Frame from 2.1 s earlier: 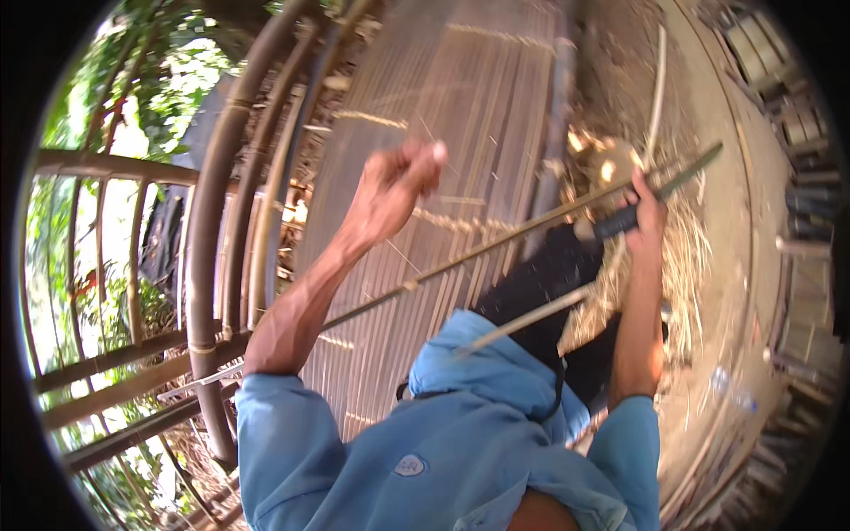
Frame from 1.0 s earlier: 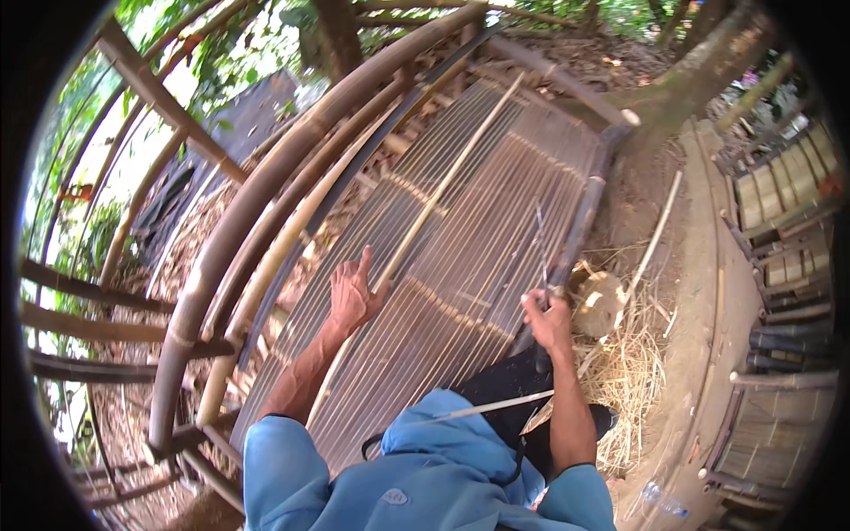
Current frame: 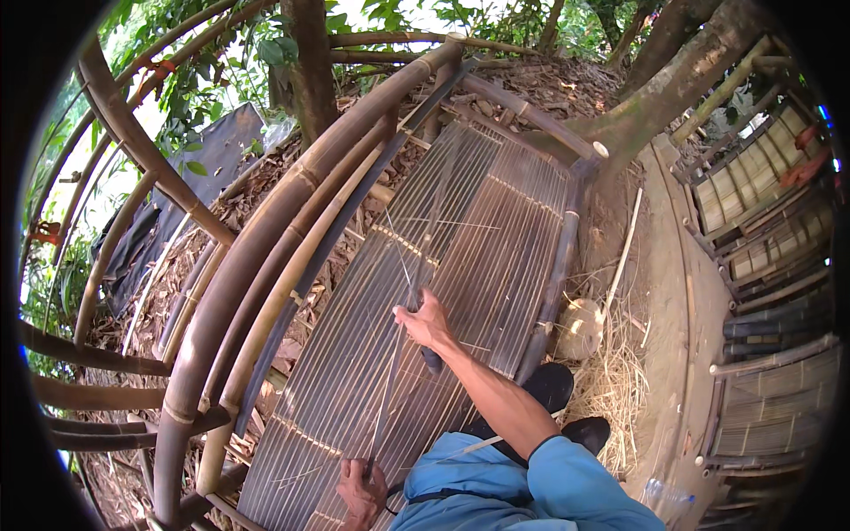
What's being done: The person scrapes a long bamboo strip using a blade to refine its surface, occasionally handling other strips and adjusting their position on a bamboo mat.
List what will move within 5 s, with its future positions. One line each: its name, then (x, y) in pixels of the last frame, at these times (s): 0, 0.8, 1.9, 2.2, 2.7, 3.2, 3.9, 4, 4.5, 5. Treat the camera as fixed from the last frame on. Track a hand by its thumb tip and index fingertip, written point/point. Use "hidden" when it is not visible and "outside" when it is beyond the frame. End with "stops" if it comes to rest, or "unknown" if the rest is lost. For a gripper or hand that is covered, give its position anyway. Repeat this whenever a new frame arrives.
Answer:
long knife with dark handle: (414, 303) (395, 280) (449, 383) (532, 345) (677, 369) (650, 350) (331, 366) (319, 363) (303, 334) (298, 348)
left hand: (376, 467)/(369, 465) (322, 446)/(323, 437) (388, 447)/(361, 427) (380, 426)/(377, 424) (645, 354)/(645, 341) (586, 331)/(582, 308) (252, 471)/(240, 479) (252, 470)/(239, 480) (253, 470)/(242, 481) (245, 481)/(245, 482)
right hand: (396, 306)/(413, 290) (373, 287)/(381, 288) (474, 413)/(491, 398) (528, 377)/(547, 376) (666, 355)/(668, 368) (633, 340)/(638, 353) (356, 346)/(344, 346) (343, 344)/(330, 345) (324, 328)/(315, 323) (315, 344)/(308, 337)

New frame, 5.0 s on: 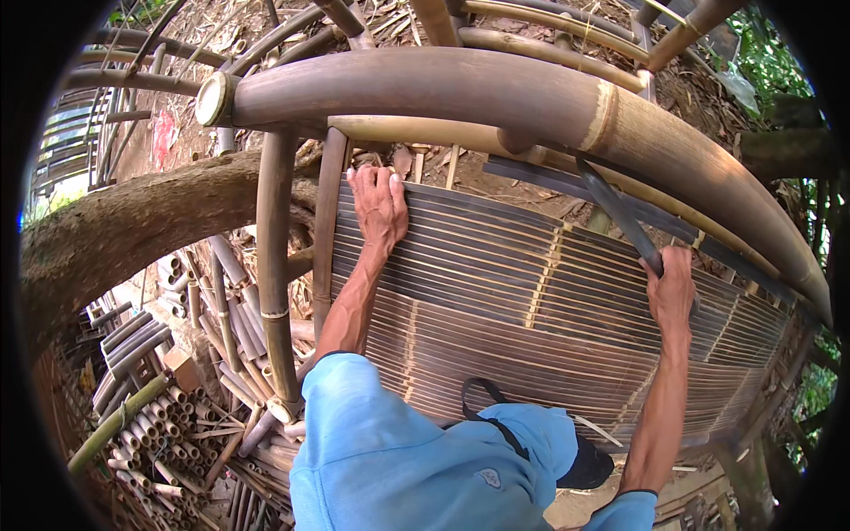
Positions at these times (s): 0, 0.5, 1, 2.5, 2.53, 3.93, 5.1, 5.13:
long knife with dark handle: (637, 236) (645, 233) (643, 233) (598, 505) (597, 507) outside outside outside
long bamboo strip with dark outer skin: (564, 223) (560, 222) (554, 222) (754, 470) (751, 487) outside outside outside
left hand: (397, 178)/(393, 176) (390, 177)/(389, 176) (384, 176)/(383, 178) (752, 478)/(754, 472) (750, 495)/(751, 492) unknown
right hand: (649, 262)/(659, 256) (650, 256)/(659, 252) (645, 256)/(656, 256) (592, 502)/(598, 494) (590, 504)/(596, 496) outside outside (594, 528)/outside

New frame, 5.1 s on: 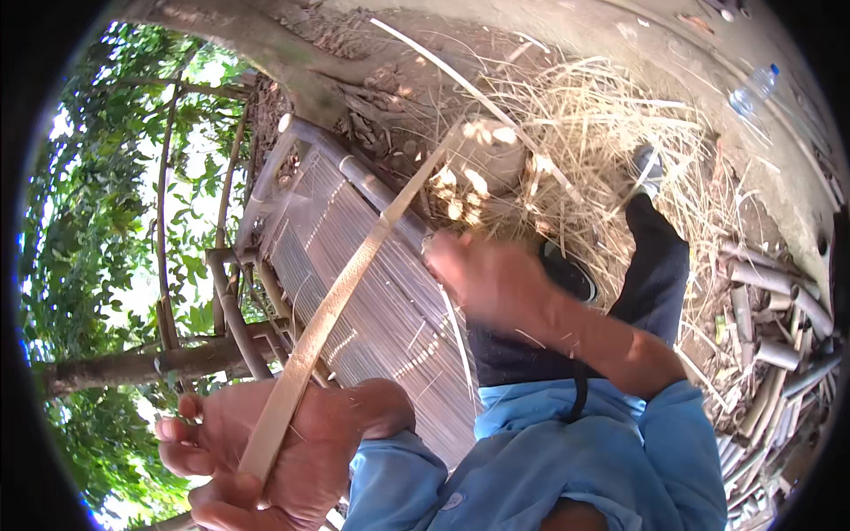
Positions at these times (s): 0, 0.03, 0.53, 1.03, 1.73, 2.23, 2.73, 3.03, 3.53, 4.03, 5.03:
long knife with dark handle: (418, 239) (439, 211) (487, 195) (507, 216) (433, 226) (501, 180) (387, 178) (382, 227) (408, 214) (478, 173) (438, 167)
long bamboo strip with dark outer skin: (348, 279) (340, 282) (338, 216) (320, 255) (412, 234) (371, 195) (398, 201) (404, 204) stops
left hand: (200, 521)/(232, 496) (196, 528)/(226, 502) (152, 450)/(179, 387) unknown
right hand: (457, 266)/(456, 257) (467, 239)/(468, 229) (501, 213)/(503, 191) (528, 251)/(535, 230) (477, 248)/(488, 235) (516, 206)/(523, 191) (472, 223)/(480, 209) (463, 255)/(468, 246) (473, 242)/(473, 231) (506, 205)/(508, 196) (483, 201)/(495, 193)

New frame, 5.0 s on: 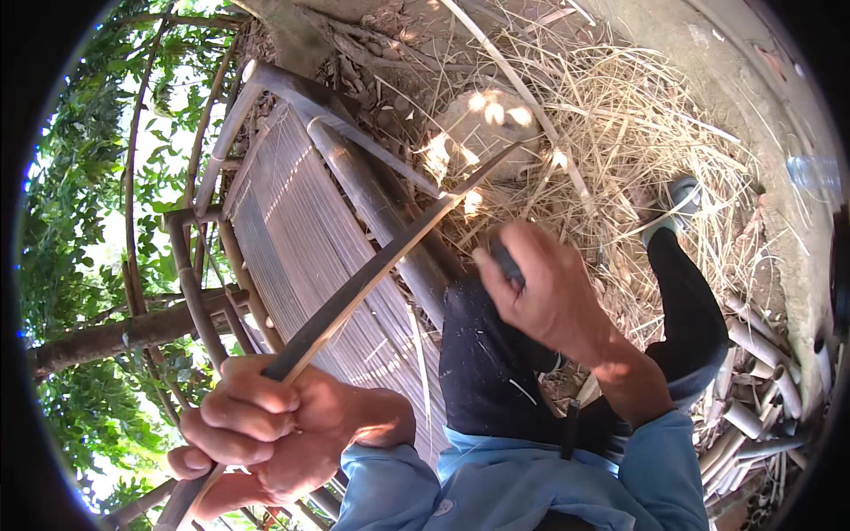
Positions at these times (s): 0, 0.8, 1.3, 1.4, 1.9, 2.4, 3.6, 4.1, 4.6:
long knife with dark handle: (425, 186) (453, 175) (497, 185) (543, 185) (481, 200) (347, 299) (422, 223) (353, 308) (470, 171)
long bamboo strip with dark outer skin: (352, 292) (365, 278) (377, 245) (379, 236) (341, 265) (347, 289) (352, 277) (372, 299) (387, 245)
left hand: (200, 520)/(225, 476) (195, 488)/(228, 451) (173, 460)/(211, 445) (165, 441)/(188, 428) (153, 461)/(162, 422) (171, 459)/(203, 437) (174, 476)/(206, 438) (219, 516)/(242, 470) (174, 465)/(199, 438)
right hand: (484, 256)/(505, 246) (503, 242)/(512, 238) (520, 227)/(522, 214) (554, 217)/(555, 203) (508, 233)/(512, 212) (454, 319)/(450, 310) (485, 271)/(485, 262) (476, 320)/(481, 314) (518, 214)/(521, 205)

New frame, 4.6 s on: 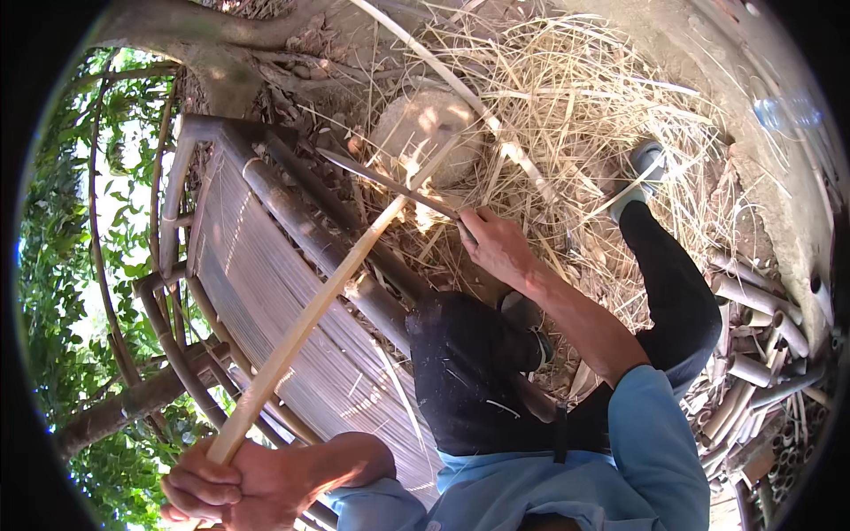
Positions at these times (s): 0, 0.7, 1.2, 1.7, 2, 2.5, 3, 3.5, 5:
long knife with dark handle: (405, 191) (526, 118) (693, 103) (409, 418) (441, 371) (724, 58) (606, 68) (451, 364) (435, 353)
long bamboo strip with dark outer skin: (319, 305) (271, 54) (109, 290) (353, 420) (393, 359) (493, 335) (477, 353) (432, 386) (416, 368)
left hand: outside/(198, 517) (376, 98)/(370, 82) (104, 298)/(101, 250) (405, 461)/(387, 418) (432, 460)/(424, 433) (419, 473)/(434, 440) (440, 479)/(446, 455) (438, 450)/(440, 419) (420, 451)/(423, 420)
right hand: (464, 225)/(466, 214) (557, 174)/(572, 167) (697, 205)/(685, 229) (476, 490)/(587, 412) (516, 476)/(625, 358) (778, 236)/(735, 175) (676, 197)/(671, 190) (501, 424)/(558, 368) (496, 409)/(552, 360)

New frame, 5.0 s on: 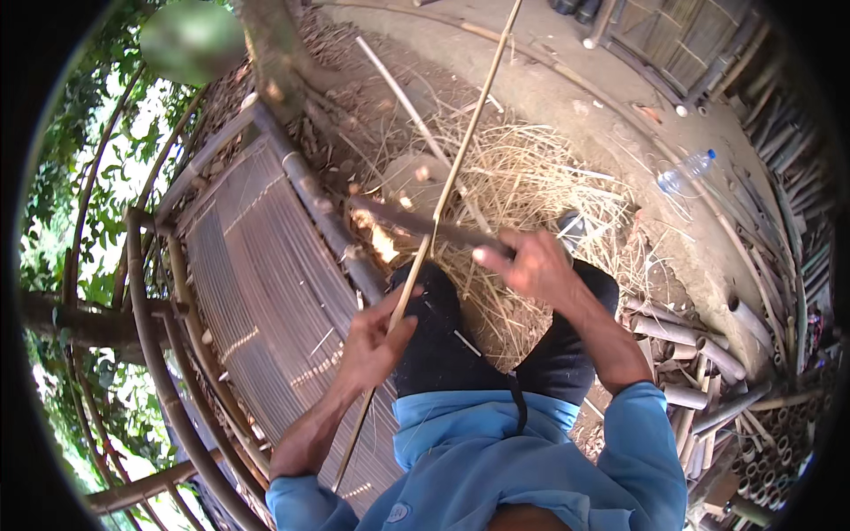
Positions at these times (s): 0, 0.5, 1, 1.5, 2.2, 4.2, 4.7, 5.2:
long knife with dark handle: (441, 230) (597, 136) (506, 142) (483, 204) (535, 149) (563, 133) (467, 213) (464, 201)
long bamboo strip with dark outer skin: (430, 232) (490, 255) (454, 206) (463, 186) (483, 192) (452, 230) (458, 236) (451, 224)
left hand: (409, 324)/(416, 298) (343, 436)/(355, 412) (443, 251)/(453, 243) (425, 262)/(424, 266) (378, 332)/(382, 325) (370, 367)/(373, 370) (436, 308)/(440, 296) (390, 366)/(399, 352)
right hand: (477, 260)/(505, 255) (587, 128)/(563, 143) (525, 177)/(529, 190) (500, 229)/(522, 236) (553, 175)/(564, 199) (576, 161)/(570, 182) (491, 241)/(503, 246) (502, 214)/(523, 223)

